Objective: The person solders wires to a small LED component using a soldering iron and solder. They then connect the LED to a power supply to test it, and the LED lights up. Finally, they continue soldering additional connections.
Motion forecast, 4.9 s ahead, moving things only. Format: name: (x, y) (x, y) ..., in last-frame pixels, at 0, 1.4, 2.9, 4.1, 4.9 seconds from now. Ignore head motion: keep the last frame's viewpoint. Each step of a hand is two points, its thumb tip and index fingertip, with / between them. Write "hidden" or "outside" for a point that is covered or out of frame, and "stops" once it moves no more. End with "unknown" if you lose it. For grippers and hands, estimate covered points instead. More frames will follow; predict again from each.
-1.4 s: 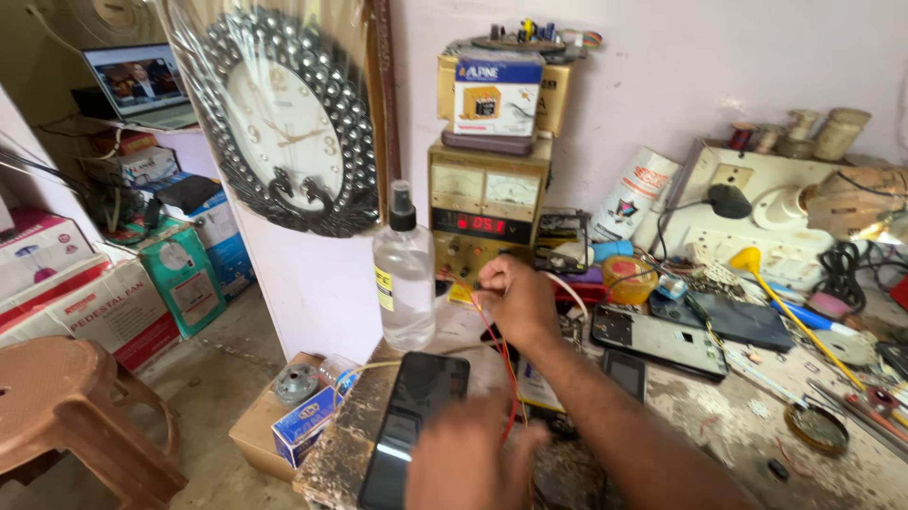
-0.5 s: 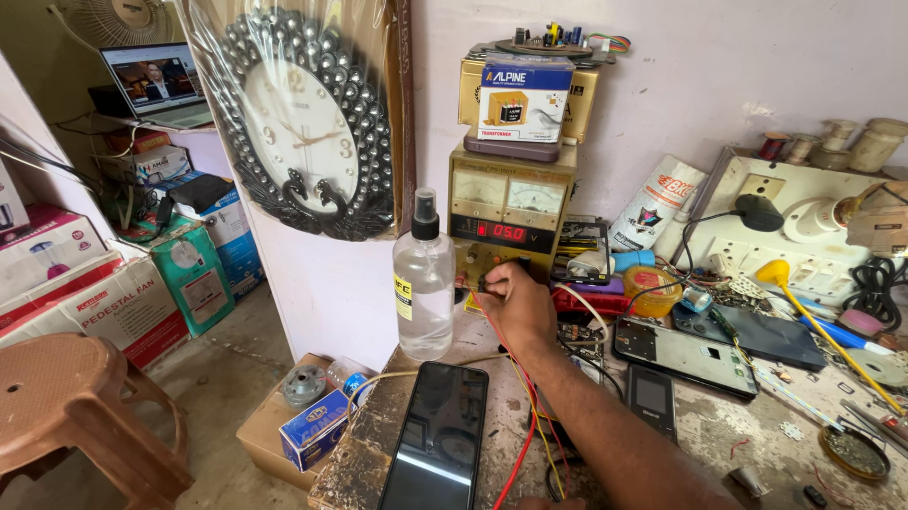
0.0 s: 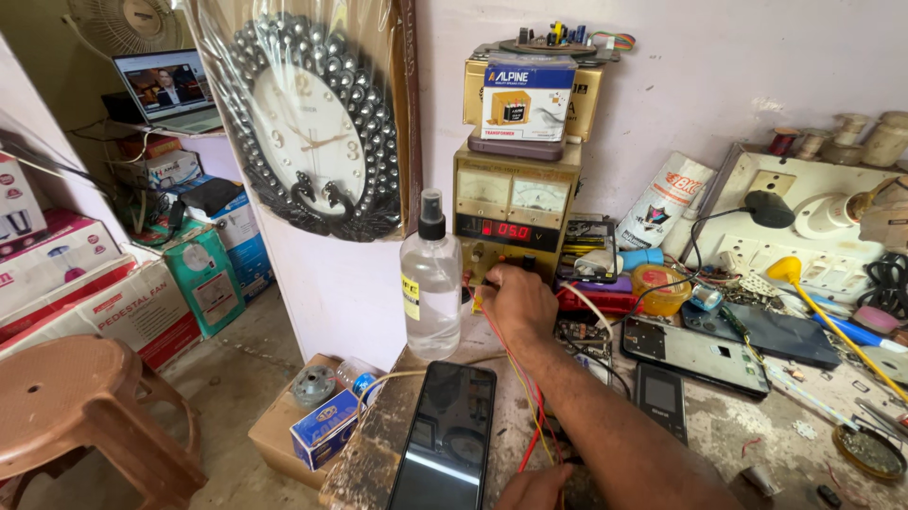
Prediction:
thin red test lead: (508, 354) (613, 358) (600, 256) (594, 254) (514, 269)
thin yellow test lead: (528, 404) (647, 396) (638, 274) (634, 268) (568, 279)
left hand: (569, 496)/(558, 456) (636, 376)/(646, 367) (764, 326)/(770, 327) (759, 313)/(763, 326) (653, 289)/(683, 309)
right hand: (481, 291)/(492, 280) outside (792, 410)/(783, 394) (740, 466)/(745, 452) (620, 224)/(614, 211)

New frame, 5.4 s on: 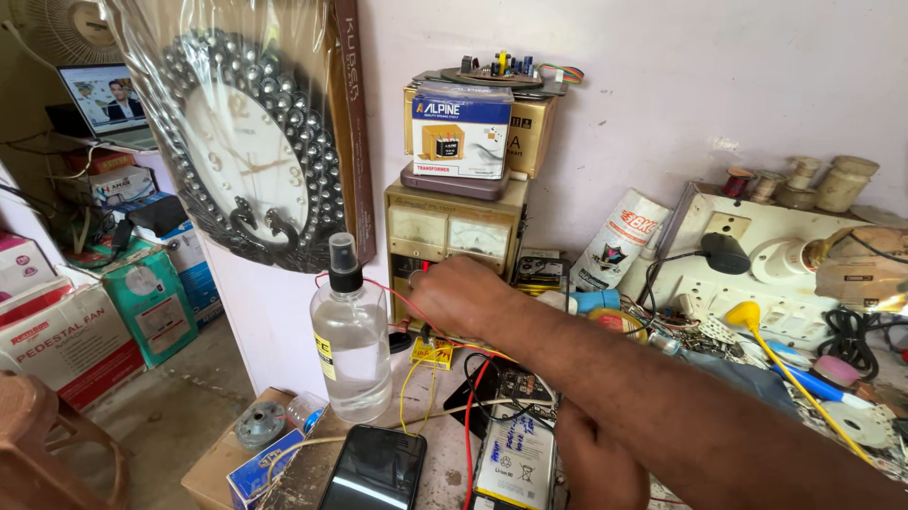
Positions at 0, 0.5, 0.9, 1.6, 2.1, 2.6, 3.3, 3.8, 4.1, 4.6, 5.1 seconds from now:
thin red test lead: (404, 300) (412, 307) (416, 310) (475, 340) (510, 348) (544, 337) (570, 350) (536, 440) (512, 486) (512, 489) (525, 487)
thin yellow test lead: (461, 346) (464, 351) (472, 350) (528, 349) (562, 360) (605, 358) (621, 349) (580, 452) (551, 509) outside outside
left hand: (624, 382)/(623, 366) (640, 390)/(621, 363) (641, 391)/(626, 366) (640, 373)/(663, 393) (715, 420)/(722, 420) (725, 425)/(722, 407) (769, 503)/(753, 466) outside outside stops
right hand: (428, 308)/(434, 303) (425, 309)/(432, 301) (427, 307)/(432, 302) (533, 294)/(511, 275) (741, 475)/(732, 459) outside outside/(786, 496) outside outside outside outside

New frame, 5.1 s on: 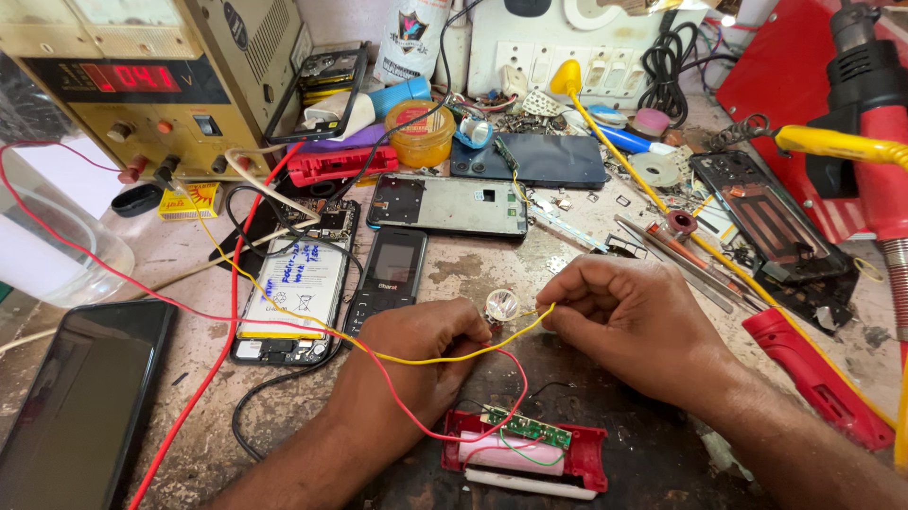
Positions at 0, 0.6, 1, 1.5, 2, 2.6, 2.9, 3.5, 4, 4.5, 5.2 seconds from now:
left hand: (484, 350)/(473, 341) (481, 347)/(472, 337) (478, 346)/(472, 337) (480, 347)/(474, 334) (485, 350)/(493, 320) (477, 346)/(474, 333) (482, 347)/(485, 323) (478, 347)/(475, 333) (484, 349)/(492, 318) (484, 349)/(492, 315) (480, 345)/(480, 325)
right hand: (553, 316)/(548, 306) (544, 321)/(537, 307) (542, 318)/(535, 304) (542, 321)/(533, 298) (536, 319)/(537, 305) (540, 316)/(534, 301) (538, 317)/(533, 302) (539, 318)/(531, 301) (539, 318)/(535, 303) (538, 320)/(537, 302) (536, 316)/(530, 299)

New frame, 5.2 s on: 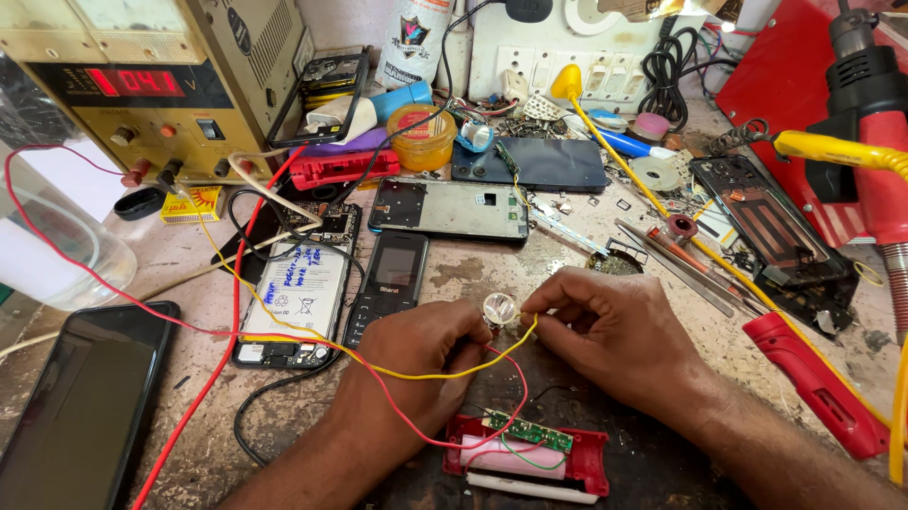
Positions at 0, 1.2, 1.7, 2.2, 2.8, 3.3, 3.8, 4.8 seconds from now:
thin red test lead: (231, 333) (225, 336) (224, 343) (223, 347) (181, 384) outside stops
thin yellow test lead: (326, 343) (325, 342) (324, 348) (321, 351) (281, 386) (165, 341) stops
short red wire piece: hidden hidden hidden hidden hidden (582, 319) (570, 308) (543, 287)
left hand: (481, 352)/(482, 332) (485, 352)/(489, 324) (479, 349)/(476, 336) (479, 349)/(476, 339) (490, 378)/(512, 322) (365, 460)/(362, 438) (316, 485)/(294, 461) (538, 281)/(539, 262)
right hand: (538, 322)/(532, 305) (538, 322)/(534, 306) (542, 331)/(529, 311) (540, 332)/(528, 310) (533, 362)/(534, 328) (586, 276)/(584, 272) (571, 307)/(570, 289) (562, 307)/(556, 301)

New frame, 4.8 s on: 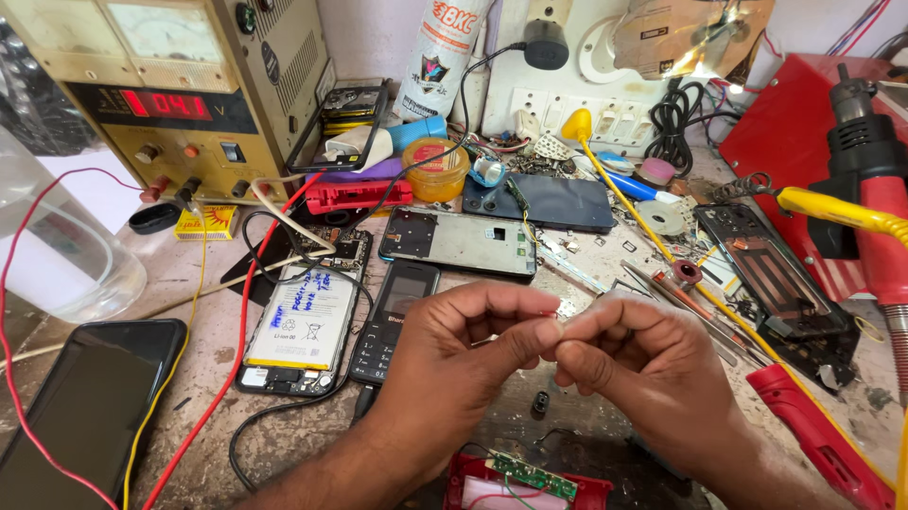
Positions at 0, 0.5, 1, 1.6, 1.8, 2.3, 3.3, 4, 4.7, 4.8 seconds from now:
small LED with round silver reflector: hidden hidden hidden hidden hidden hidden hidden (512, 358) (568, 329) (559, 332)
short red wire piece: (555, 337) (554, 339) (563, 351) (570, 357) (566, 355) (560, 345) (546, 350) (520, 345) (493, 340) (490, 338)
left hand: (550, 332)/(551, 311) (549, 346)/(526, 303) (558, 363)/(546, 324) (566, 368)/(563, 336) (566, 370)/(562, 346) (547, 357)/(552, 358) (539, 359)/(529, 357) (503, 394)/(500, 371) (461, 378)/(459, 364) (465, 364)/(465, 354)
right hand: (570, 355)/(565, 348) (574, 357)/(564, 324) (584, 342)/(567, 346) (584, 334)/(570, 358) (586, 338)/(574, 352) (606, 330)/(571, 335) (561, 357)/(558, 346) (535, 362)/(510, 308) (574, 349)/(563, 283) (565, 352)/(555, 292)

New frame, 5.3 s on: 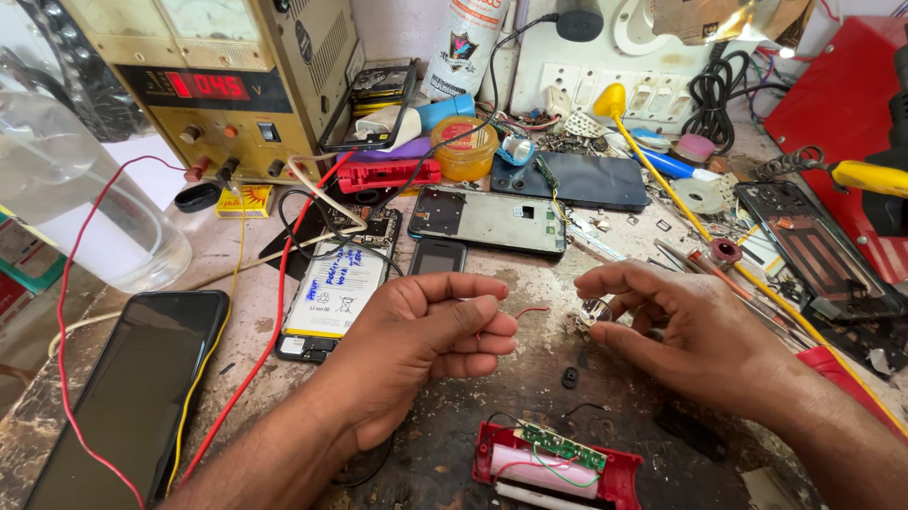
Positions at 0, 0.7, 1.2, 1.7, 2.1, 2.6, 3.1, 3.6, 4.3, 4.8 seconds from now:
short red wire piece: (526, 310) (530, 306) (535, 310) (535, 310) (535, 310) (532, 312) (552, 314) (577, 318) (568, 302) (565, 315)
left hand: (487, 300)/(501, 298) (520, 320)/(533, 298) (506, 298)/(500, 290) (530, 321)/(523, 313) (513, 300)/(520, 290) (510, 322)/(499, 313) (539, 310)/(527, 298) (574, 332)/(563, 309) (556, 314)/(556, 309) (555, 328)/(550, 319)
right hand: (588, 333)/(585, 286) (581, 331)/(562, 281) (605, 319)/(593, 269) (586, 341)/(579, 293) (585, 332)/(576, 296) (606, 305)/(599, 282) (566, 350)/(573, 289) (588, 323)/(600, 312) (627, 298)/(607, 280) (601, 328)/(595, 304)

